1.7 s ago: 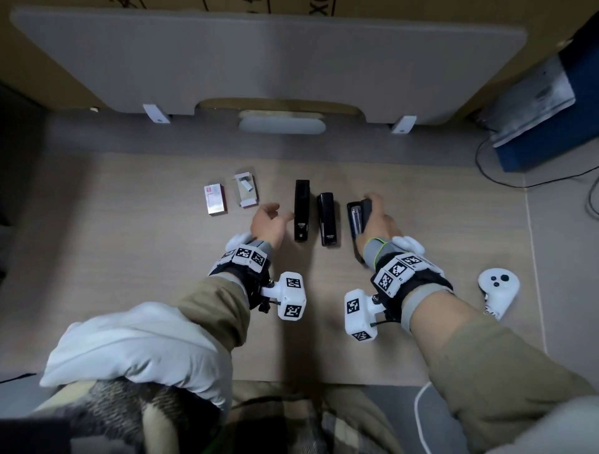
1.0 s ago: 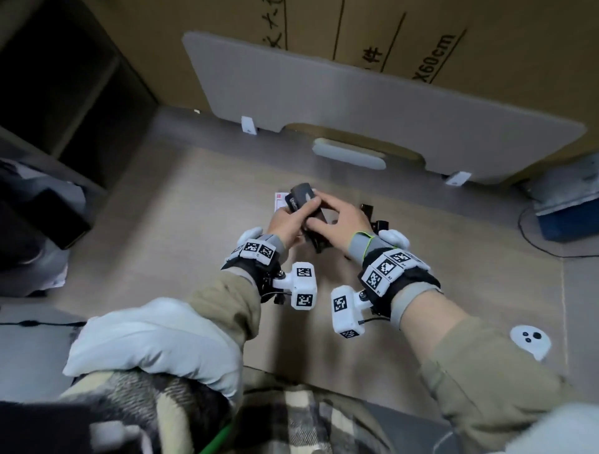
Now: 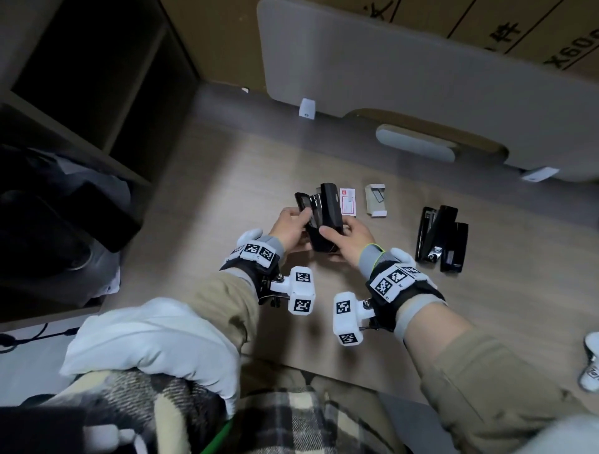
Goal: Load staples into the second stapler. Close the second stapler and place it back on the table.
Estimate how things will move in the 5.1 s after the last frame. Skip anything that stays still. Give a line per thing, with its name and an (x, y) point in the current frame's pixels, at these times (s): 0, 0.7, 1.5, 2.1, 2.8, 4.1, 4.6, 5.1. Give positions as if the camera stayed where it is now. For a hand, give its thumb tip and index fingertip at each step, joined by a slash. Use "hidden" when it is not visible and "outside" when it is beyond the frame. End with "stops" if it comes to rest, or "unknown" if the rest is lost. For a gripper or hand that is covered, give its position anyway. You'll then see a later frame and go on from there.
dark grey stapler: (321, 218) (330, 231) (367, 233) stops
silver staple strip: (378, 196) (378, 196) (378, 196) hidden hidden hidden (308, 217) (319, 226)
left hand: (308, 204)/(309, 212) (294, 225)/(295, 224) (322, 226)/(328, 221) (329, 186)/(327, 183) (329, 192)/(332, 189) (304, 214)/(303, 213) (302, 217)/(308, 221) (294, 231)/(296, 233)
right hand: (317, 229)/(327, 223) (360, 223)/(374, 214) (401, 229)/(390, 219) (385, 192)/(388, 196) (377, 198)/(384, 197) (304, 215)/(308, 219) (309, 224)/(310, 217) (321, 229)/(321, 223)

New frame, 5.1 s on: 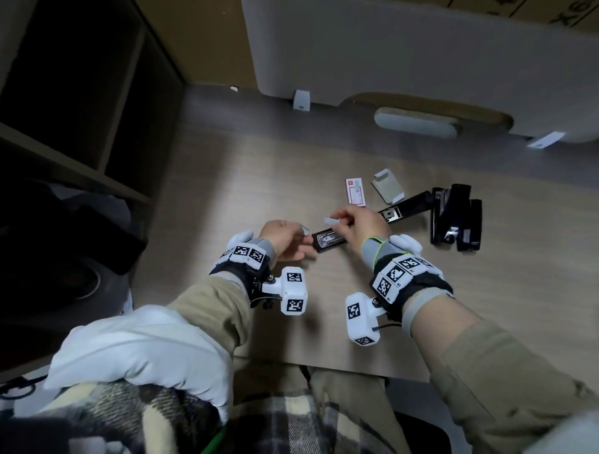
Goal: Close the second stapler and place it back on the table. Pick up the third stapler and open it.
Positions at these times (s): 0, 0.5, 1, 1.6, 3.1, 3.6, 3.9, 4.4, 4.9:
silver staple strip: (305, 230) (311, 238) (307, 230) (303, 229) (306, 229) (326, 219) (337, 217) (327, 219) (339, 226)
left hand: (306, 229)/(308, 231) (311, 235)/(310, 238) (306, 229)/(304, 230) (299, 224)/(299, 228) (304, 225)/(302, 227) (326, 221)/(327, 217) (332, 217)/(333, 215) (328, 207)/(328, 209) (324, 233)/(321, 229)
right hand: (334, 224)/(333, 218) (338, 228)/(336, 224) (335, 225)/(331, 220) (337, 225)/(332, 222) (349, 230)/(334, 218) (327, 220)/(331, 219) (332, 222)/(336, 213) (334, 220)/(333, 214) (348, 226)/(352, 222)

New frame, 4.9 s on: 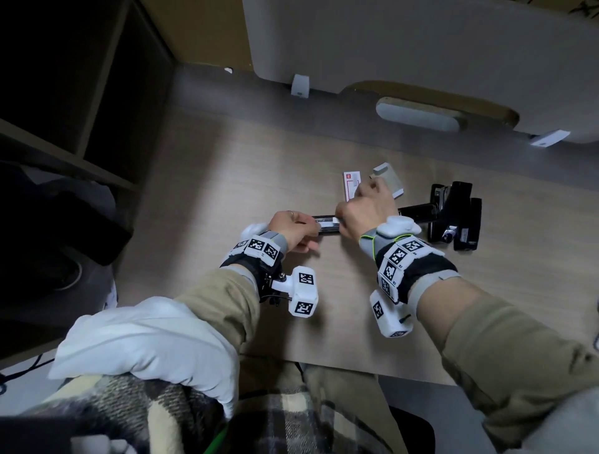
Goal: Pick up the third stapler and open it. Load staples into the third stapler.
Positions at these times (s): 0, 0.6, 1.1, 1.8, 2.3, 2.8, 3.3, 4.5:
dark grey stapler: (374, 219) (374, 219) (374, 219) (373, 222) (389, 224) (373, 226) (334, 222) (421, 275)
left hand: (320, 229)/(316, 224) (321, 229)/(319, 225) (321, 227)/(318, 224) (319, 227)/(318, 224) (319, 213)/(317, 228) (307, 206)/(317, 222) (324, 208)/(312, 225) (431, 254)/(409, 258)
right hand: (345, 221)/(349, 217) (352, 227)/(355, 226) (364, 227)/(360, 226) (354, 216)/(344, 209) (389, 198)/(400, 208) (386, 200)/(388, 201) (335, 221)/(334, 207) (413, 278)/(414, 271)

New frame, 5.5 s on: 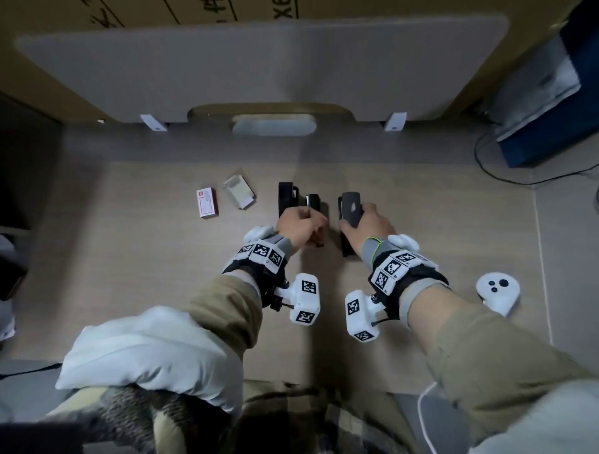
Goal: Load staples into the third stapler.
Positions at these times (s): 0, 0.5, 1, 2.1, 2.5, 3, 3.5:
red and white staple box sleeve: (206, 202) (206, 202) (206, 201) (201, 225) (185, 225) (184, 220) (176, 218)
pale cardboard staple box tray: (240, 191) (240, 191) (235, 189) (215, 210) (208, 216) (194, 216) (188, 214)
left hand: (318, 221)/(323, 222) (227, 197)/(225, 200) (208, 202)/(193, 189) (187, 227)/(195, 207) (181, 221)/(186, 216) (171, 211)/(176, 209) (166, 213)/(166, 211)
right hand: (342, 220)/(361, 216) (254, 171)/(263, 151) (228, 204)/(246, 182) (213, 218)/(212, 203) (207, 224)/(204, 208) (187, 221)/(186, 210) (193, 203)/(198, 199)

